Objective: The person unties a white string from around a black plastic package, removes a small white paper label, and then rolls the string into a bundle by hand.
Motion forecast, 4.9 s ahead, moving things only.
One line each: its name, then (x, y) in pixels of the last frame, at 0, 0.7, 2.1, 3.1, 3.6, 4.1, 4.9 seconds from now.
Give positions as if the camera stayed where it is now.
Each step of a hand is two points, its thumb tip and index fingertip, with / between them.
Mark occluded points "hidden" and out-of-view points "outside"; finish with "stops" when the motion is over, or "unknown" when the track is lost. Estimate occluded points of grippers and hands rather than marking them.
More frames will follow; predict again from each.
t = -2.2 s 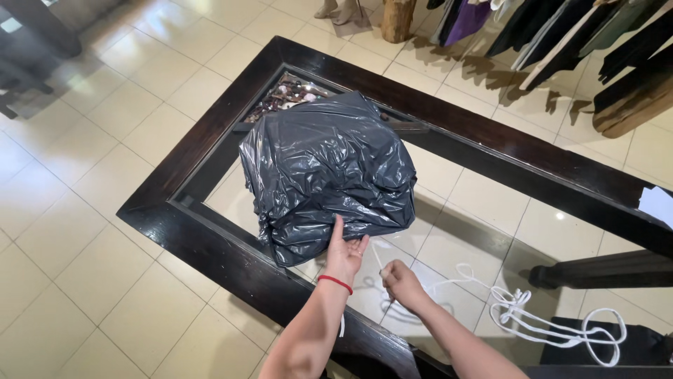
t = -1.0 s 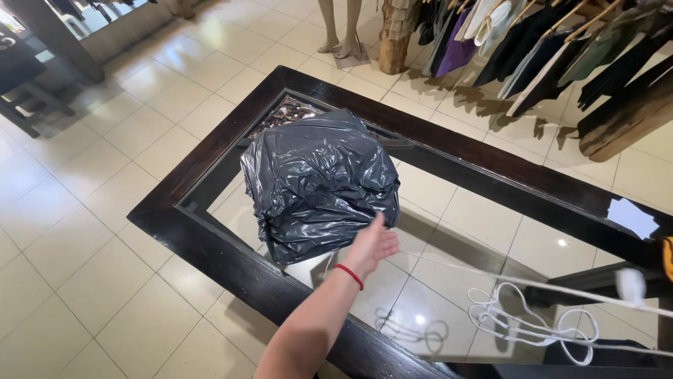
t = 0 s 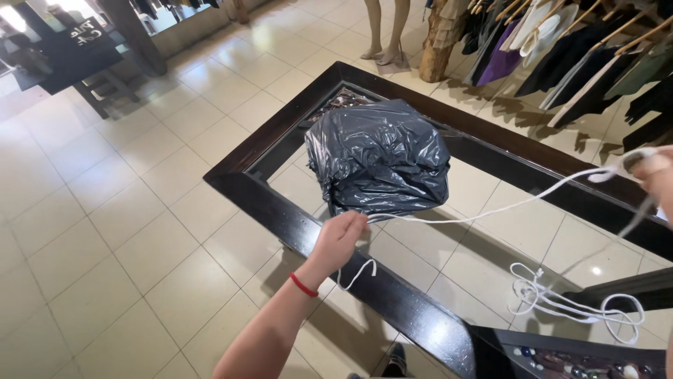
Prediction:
white string: (536, 274) (472, 263) (502, 272) (495, 258) (501, 242) (497, 230) (478, 210)
left hand: (364, 215)/(365, 236) (349, 228)/(355, 241) (458, 182)/(475, 181) (463, 187)/(476, 173) (453, 176)/(501, 205) (465, 187)/(492, 231) (435, 172)/(499, 207)
right hand: (635, 166)/(636, 158) (491, 209)/(482, 222) (478, 201)/(468, 211) (459, 237)/(463, 249) (500, 194)/(493, 205) (503, 202)/(498, 209) (501, 193)/(493, 201)

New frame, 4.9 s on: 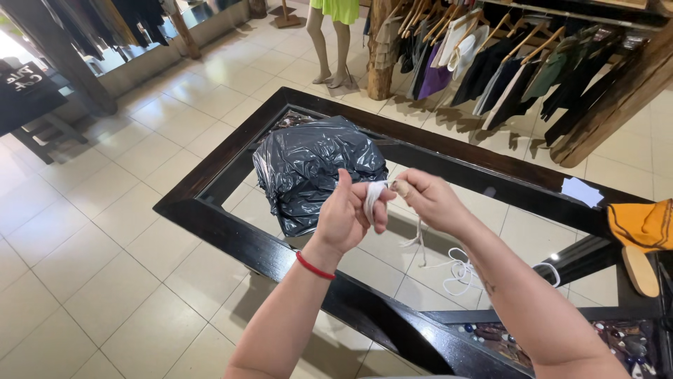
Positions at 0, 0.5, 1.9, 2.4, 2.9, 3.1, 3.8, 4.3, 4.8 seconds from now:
white string: (379, 200) (382, 214) (385, 214) (378, 203) (374, 179) (393, 202) (399, 193) (389, 190) (397, 210)
left hand: (338, 172)/(393, 195) (360, 177)/(402, 215) (363, 183)/(403, 226) (363, 185)/(400, 199) (333, 165)/(384, 152) (375, 185)/(400, 207) (397, 195)/(412, 191) (338, 165)/(402, 161) (363, 180)/(415, 223)
right hand: (395, 183)/(392, 192) (393, 198)/(393, 202) (397, 188)/(395, 193) (384, 214)/(389, 218) (381, 223)/(387, 234) (400, 211)/(404, 216) (393, 235)/(410, 233) (398, 214)/(394, 227) (411, 189)/(407, 193)

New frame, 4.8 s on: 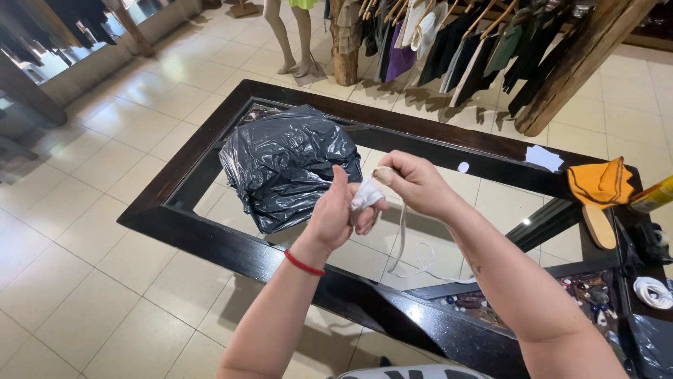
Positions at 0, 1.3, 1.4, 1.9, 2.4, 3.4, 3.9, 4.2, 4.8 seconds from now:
white string: (368, 195) (373, 203) (371, 206) (354, 188) (338, 184) (354, 203) (364, 209) (373, 212) (355, 199)
left hand: (331, 167)/(387, 205) (359, 178)/(385, 230) (353, 176)/(393, 221) (340, 173)/(370, 182) (288, 169)/(359, 161) (378, 224)/(377, 211) (352, 206)/(360, 194) (360, 210)/(367, 192) (350, 189)/(356, 184)
right hand: (379, 172)/(377, 176) (373, 191)/(376, 198) (380, 170)/(379, 177) (357, 218)/(366, 220) (344, 189)/(342, 196) (356, 171)/(349, 178) (361, 171)/(363, 180) (370, 169)/(367, 179) (373, 189)/(375, 180)

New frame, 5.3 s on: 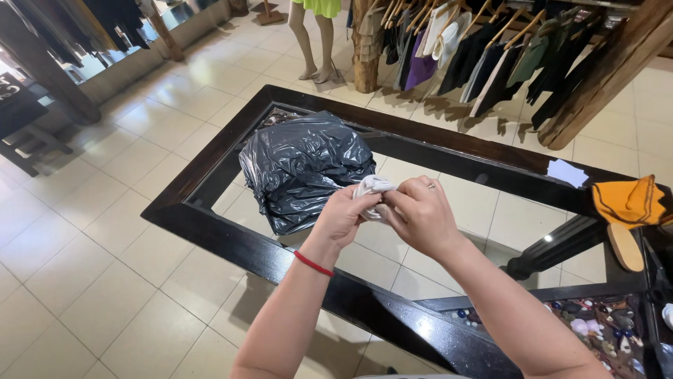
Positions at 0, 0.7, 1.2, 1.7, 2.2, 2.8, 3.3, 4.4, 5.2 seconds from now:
white string: (372, 196) (388, 208) (416, 216) (437, 199) (448, 200) (426, 203) (421, 221) (489, 222) (583, 228)
left hand: (384, 194)/(379, 188) (370, 208)/(376, 201) (405, 216)/(410, 206) (426, 203)/(428, 198) (459, 205)/(447, 190) (412, 202)/(423, 194) (416, 220)/(413, 218) (486, 216)/(497, 207) (572, 233)/(576, 208)
right hand: (385, 204)/(388, 199) (401, 225)/(408, 235) (421, 193)/(417, 207) (438, 224)/(432, 216) (457, 211)/(460, 200) (428, 213)/(437, 224) (418, 205)/(422, 205) (500, 208)/(495, 202) (611, 227)/(610, 221)

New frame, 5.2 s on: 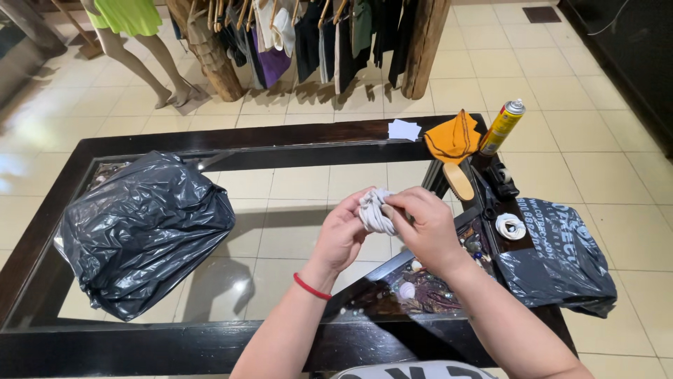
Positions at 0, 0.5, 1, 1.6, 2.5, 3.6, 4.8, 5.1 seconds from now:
white string: (375, 211) (374, 207) (372, 204) (384, 213) (377, 202) (413, 214) (524, 234) (509, 229)
left hand: (374, 215)/(373, 188) (366, 198)/(370, 191) (372, 209)/(373, 195) (382, 205)/(386, 203) (375, 202)/(378, 188) (400, 218)/(409, 204) (458, 268)/(443, 251) (421, 265)/(409, 253)
right hand: (388, 206)/(384, 201) (384, 202)/(381, 204) (387, 201)/(381, 198) (400, 205)/(395, 204) (389, 202)/(389, 196) (410, 224)/(411, 220) (530, 234)/(535, 233) (513, 233)/(521, 231)

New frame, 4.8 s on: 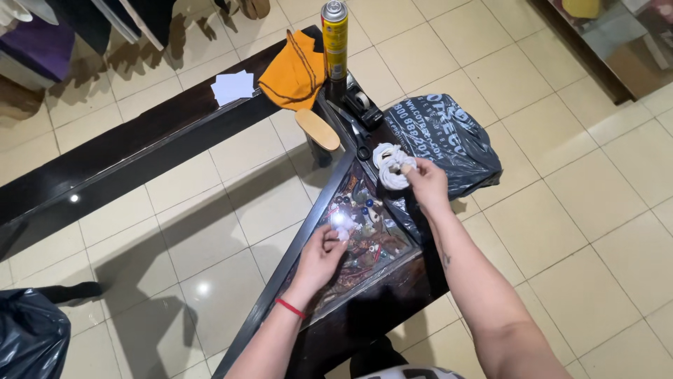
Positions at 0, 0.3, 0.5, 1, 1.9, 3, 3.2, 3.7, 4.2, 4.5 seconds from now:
white string: (396, 171) (387, 159) (386, 158) (369, 176) hidden hidden hidden hidden hidden hidden
black plastic package: (26, 337) (26, 337) (26, 337) (26, 337) (26, 337) (29, 351) (35, 350) (16, 374) outside outside
left hand: (347, 244)/(328, 226) (310, 256)/(297, 243) (296, 263)/(274, 249) (155, 335)/(101, 333) outside outside outside outside outside outside
right hand: (404, 164)/(409, 158) (395, 158)/(401, 152) (400, 151)/(409, 140) (292, 166)/(292, 148) (141, 344)/(145, 334) outside outside/(8, 317) outside outside outside

